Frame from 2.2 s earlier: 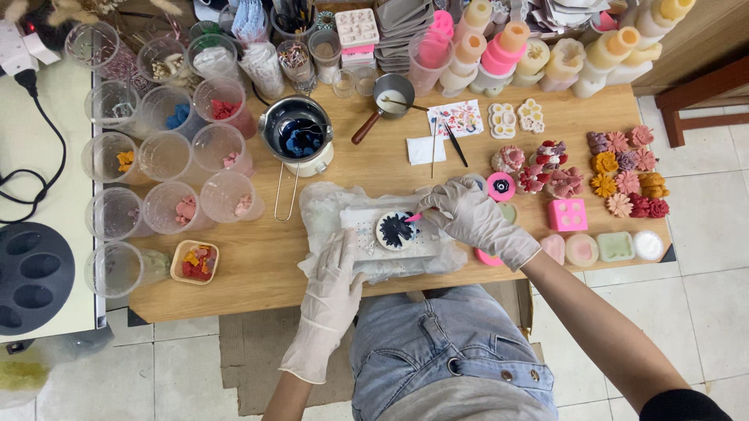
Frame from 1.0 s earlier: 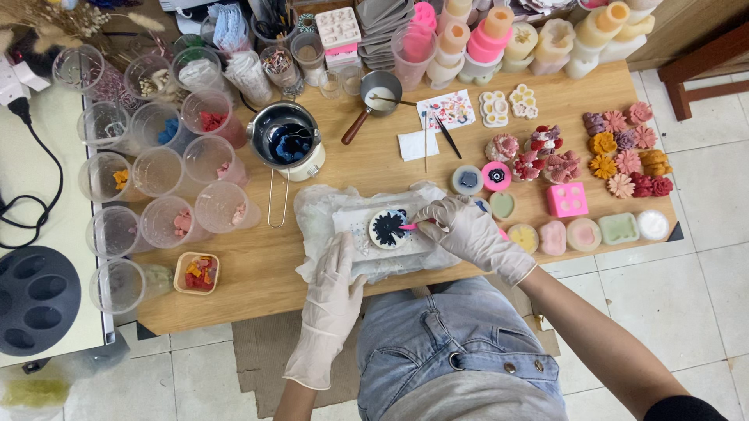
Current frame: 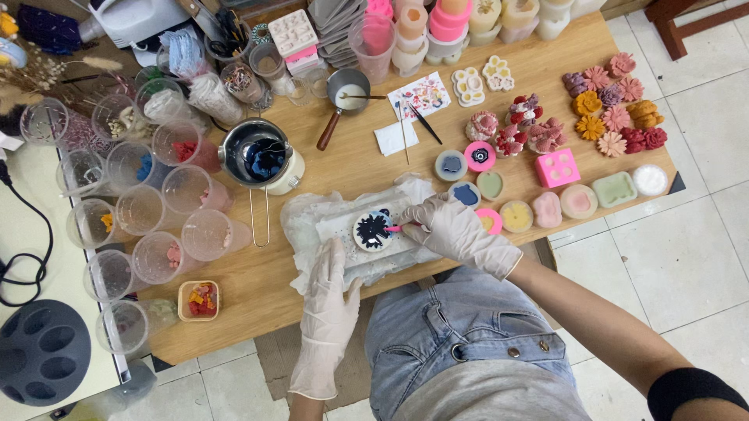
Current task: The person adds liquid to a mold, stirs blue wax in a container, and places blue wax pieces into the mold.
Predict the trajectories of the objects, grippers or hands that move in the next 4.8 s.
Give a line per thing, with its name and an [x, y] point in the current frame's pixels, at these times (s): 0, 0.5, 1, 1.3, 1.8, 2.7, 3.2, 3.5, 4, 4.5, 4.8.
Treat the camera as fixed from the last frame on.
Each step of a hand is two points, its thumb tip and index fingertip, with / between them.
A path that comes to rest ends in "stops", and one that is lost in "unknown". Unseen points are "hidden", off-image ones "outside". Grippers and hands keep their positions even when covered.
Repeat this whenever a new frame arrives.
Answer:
small pink spatula: [396, 229] [393, 228] [396, 225] [400, 221] [394, 191] [299, 154] [286, 164] [299, 170] [391, 174] [410, 188] [399, 191]
left hand: [358, 281]/[334, 236] [357, 281]/[333, 235] [359, 280]/[335, 235] [358, 281]/[335, 236] [300, 246]/[271, 220] [277, 211]/[241, 189] [278, 214]/[244, 189] [278, 215]/[240, 188] [281, 211]/[234, 194] [330, 258]/[300, 223] [361, 275]/[320, 232]
right hand: [405, 230]/[402, 223] [405, 232]/[402, 224] [408, 231]/[408, 221] [408, 227]/[410, 228] [405, 199]/[406, 200] [323, 155]/[307, 151] [287, 162]/[307, 171] [305, 159]/[325, 165] [404, 175]/[403, 175] [427, 186]/[425, 176] [414, 193]/[413, 181]

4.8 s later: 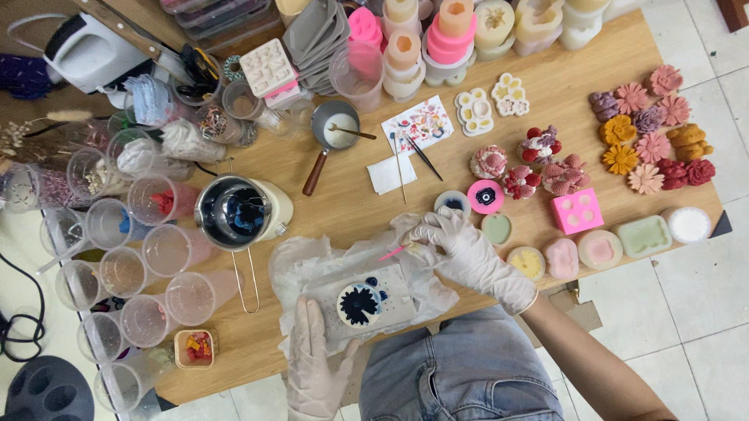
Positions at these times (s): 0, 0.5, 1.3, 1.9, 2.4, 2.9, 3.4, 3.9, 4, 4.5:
small pink spatula: [397, 251] [379, 266] [378, 269] [381, 272] [383, 275] [389, 282] [391, 289] [391, 283] [392, 280] [391, 289]
left hand: [356, 342]/[309, 302] [354, 344]/[317, 304] [353, 339]/[317, 300] [363, 340]/[314, 302] [368, 335]/[319, 297] [367, 333]/[319, 296] stops
right hand: [414, 253]/[413, 240] [394, 268]/[391, 254] [394, 273]/[389, 256] [394, 274]/[396, 259] [397, 280]/[401, 266] [402, 287]/[408, 281] [402, 290]/[406, 282] [402, 285]/[404, 280] [403, 280]/[403, 277] [401, 296]/[408, 287]

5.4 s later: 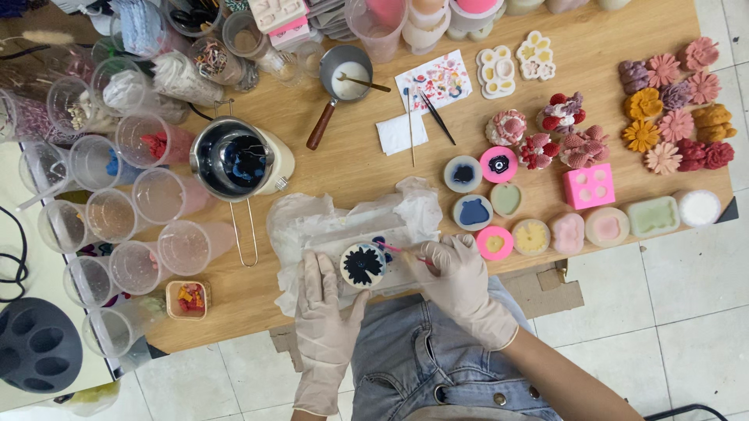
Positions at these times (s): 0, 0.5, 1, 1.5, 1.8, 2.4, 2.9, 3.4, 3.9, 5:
small pink spatula: [398, 250] [399, 238] [398, 235] [402, 230] [402, 233] [403, 231] [404, 234] [373, 193] [267, 148] [279, 141]
right hand: [411, 260]/[415, 255] [408, 241]/[419, 239] [411, 236]/[415, 240] [414, 234]/[419, 234] [412, 237]/[420, 232] [415, 235]/[423, 233] [412, 235]/[415, 238] [387, 196]/[389, 193] [281, 155]/[279, 143] [300, 142]/[298, 131]

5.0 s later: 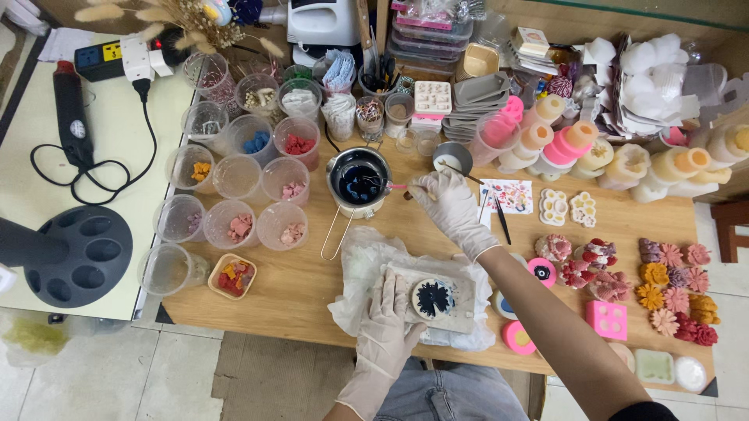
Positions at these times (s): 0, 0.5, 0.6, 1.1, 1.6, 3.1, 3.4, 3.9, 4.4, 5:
small pink spatula: [399, 187] [389, 170] [391, 164] [385, 191] [393, 193] [467, 296] [464, 297] stops
right hand: [414, 194]/[417, 186] [398, 171]/[398, 176] [402, 166]/[403, 168] [390, 188]/[402, 194] [400, 192]/[410, 197] [477, 302]/[485, 300] [471, 303]/[482, 301] [474, 304]/[481, 300] [472, 309]/[477, 301] [471, 309]/[476, 302]

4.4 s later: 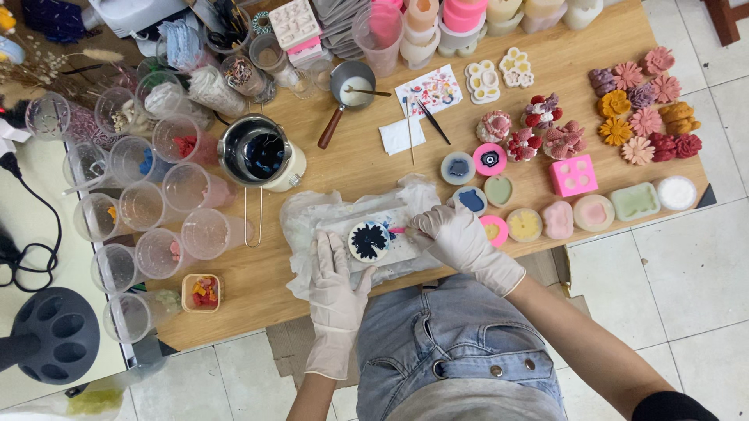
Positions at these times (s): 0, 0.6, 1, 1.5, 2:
small pink spatula: [400, 230] [402, 234] [405, 237] [405, 237] [385, 201]
right hand: [413, 239]/[415, 229] [413, 240]/[417, 230] [414, 240]/[418, 233] [416, 239]/[418, 237] [398, 204]/[396, 197]

